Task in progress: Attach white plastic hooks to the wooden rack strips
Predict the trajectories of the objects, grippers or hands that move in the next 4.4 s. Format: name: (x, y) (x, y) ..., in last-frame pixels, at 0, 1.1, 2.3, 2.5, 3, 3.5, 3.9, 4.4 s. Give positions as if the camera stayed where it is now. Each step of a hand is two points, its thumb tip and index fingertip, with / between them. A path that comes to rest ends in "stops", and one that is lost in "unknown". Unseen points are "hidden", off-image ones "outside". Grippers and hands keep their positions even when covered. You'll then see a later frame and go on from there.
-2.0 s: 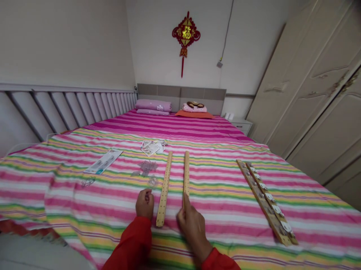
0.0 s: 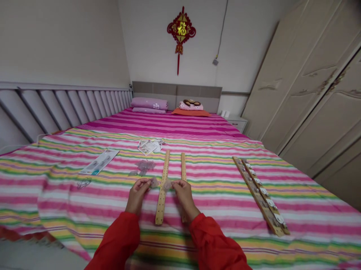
clear plastic adhesive hook: (168, 184) (183, 206) (188, 207) (186, 209) stops
left hand: (150, 181)/(148, 182) (183, 201)/(180, 205) stops
right hand: (173, 182)/(172, 186) (190, 220)/(183, 214) (190, 208)/(192, 210) (190, 210)/(191, 210) (190, 211)/(191, 211) (189, 211)/(191, 212) (188, 209)/(190, 212) (186, 210)/(187, 216)

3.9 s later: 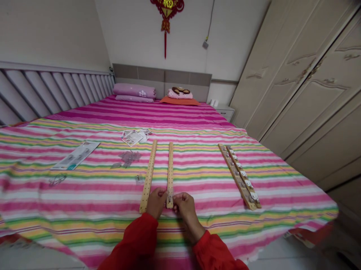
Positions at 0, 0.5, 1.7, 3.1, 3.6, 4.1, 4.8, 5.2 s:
clear plastic adhesive hook: (139, 179) (139, 179) (139, 179) (166, 194) (170, 193) (174, 189) (172, 182) (171, 180)
left hand: (170, 190)/(167, 194) (169, 191)/(166, 194) (155, 182)/(154, 185) (163, 187)/(161, 191) (170, 189)/(170, 191) (181, 203)/(179, 198) (172, 182)/(170, 183) (171, 179)/(168, 181)
right hand: (173, 196)/(175, 198) (171, 197)/(173, 203) (169, 203)/(169, 205) (170, 203)/(172, 194) (177, 195)/(176, 198) (179, 193)/(179, 195) (179, 182)/(178, 183) (173, 179)/(174, 182)

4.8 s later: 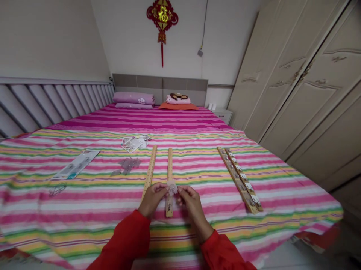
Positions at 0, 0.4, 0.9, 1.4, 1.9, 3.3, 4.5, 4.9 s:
clear plastic adhesive hook: hidden hidden hidden hidden hidden (121, 173) (150, 184) (173, 188)
left hand: (171, 188)/(169, 189) (171, 185)/(168, 187) (168, 185)/(167, 187) (168, 187)/(166, 188) (168, 188)/(169, 185) (122, 175)/(124, 175) (148, 180)/(146, 179) (173, 183)/(171, 182)
right hand: (179, 188)/(177, 189) (173, 185)/(174, 188) (173, 187)/(174, 189) (173, 188)/(173, 190) (173, 189)/(169, 185) (174, 187)/(172, 185) (176, 186)/(173, 186) (180, 185)/(177, 186)

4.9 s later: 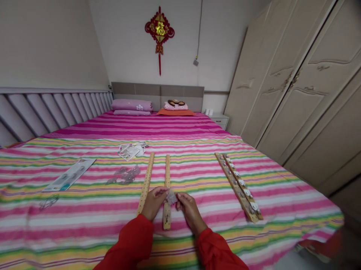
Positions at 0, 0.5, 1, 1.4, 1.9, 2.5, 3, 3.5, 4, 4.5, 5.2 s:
clear plastic adhesive hook: (171, 197) (171, 192) (168, 184) (168, 186) stops
clear plastic adhesive hook: hidden hidden hidden hidden hidden hidden (111, 182) (111, 182) (115, 176) (164, 180) (168, 173)
left hand: (171, 192)/(169, 190) (173, 186)/(170, 182) (169, 181)/(167, 178) (168, 182)/(167, 179) (168, 182)/(165, 180) (169, 182)/(164, 184) (165, 178)/(163, 185) (110, 187)/(110, 183) (113, 179)/(112, 178) (164, 180)/(161, 179) (168, 172)/(166, 174)
right hand: (178, 194)/(175, 194) (176, 192)/(176, 190) (171, 184)/(171, 184) (171, 184)/(171, 185) (170, 185)/(171, 185) (168, 189)/(171, 184) (169, 186)/(171, 185) (172, 183)/(172, 187) (174, 182)/(174, 186) (177, 180)/(176, 185) (171, 174)/(172, 176)

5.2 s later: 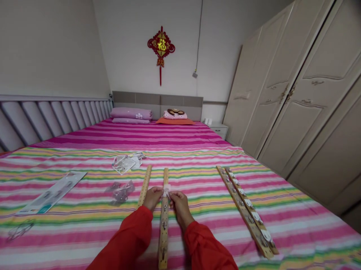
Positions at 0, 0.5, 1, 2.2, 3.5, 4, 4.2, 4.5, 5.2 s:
wooden rack strip: (165, 211) (165, 211) (165, 211) (165, 211) (166, 218) (171, 235) (170, 234) stops
clear plastic adhesive hook: (166, 193) (165, 194) (166, 194) (165, 194) (166, 200) (169, 221) stops
clear plastic adhesive hook: hidden hidden hidden hidden hidden hidden hidden (116, 202) (131, 204)
left hand: (166, 189)/(164, 191) (164, 192)/(163, 193) (164, 192)/(163, 193) (166, 187)/(162, 195) (165, 194)/(164, 208) (170, 221)/(169, 230) (131, 209)/(132, 206) (113, 211)/(117, 202) unknown
right hand: (170, 192)/(170, 194) (168, 193)/(170, 196) (169, 194)/(170, 196) (167, 195)/(167, 189) (167, 201)/(166, 201) (172, 213)/(173, 224) (172, 212)/(174, 223) (173, 211)/(175, 223) (174, 211)/(174, 218)

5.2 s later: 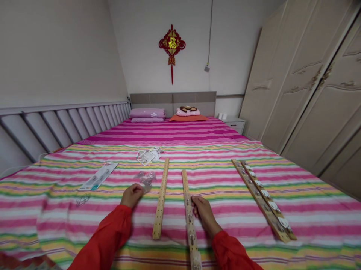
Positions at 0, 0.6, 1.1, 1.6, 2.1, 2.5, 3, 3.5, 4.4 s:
clear plastic adhesive hook: (155, 187) (168, 189) (194, 197) (194, 201) (191, 199) (192, 199) (189, 198) (188, 193) (186, 182)
right hand: (191, 195)/(192, 201) (196, 192)/(194, 197) (198, 192)/(197, 199) (197, 200)/(198, 200) (198, 200)/(200, 198) (197, 201)/(199, 198) (195, 200)/(195, 199) (192, 192)/(193, 194) (187, 178)/(187, 179)

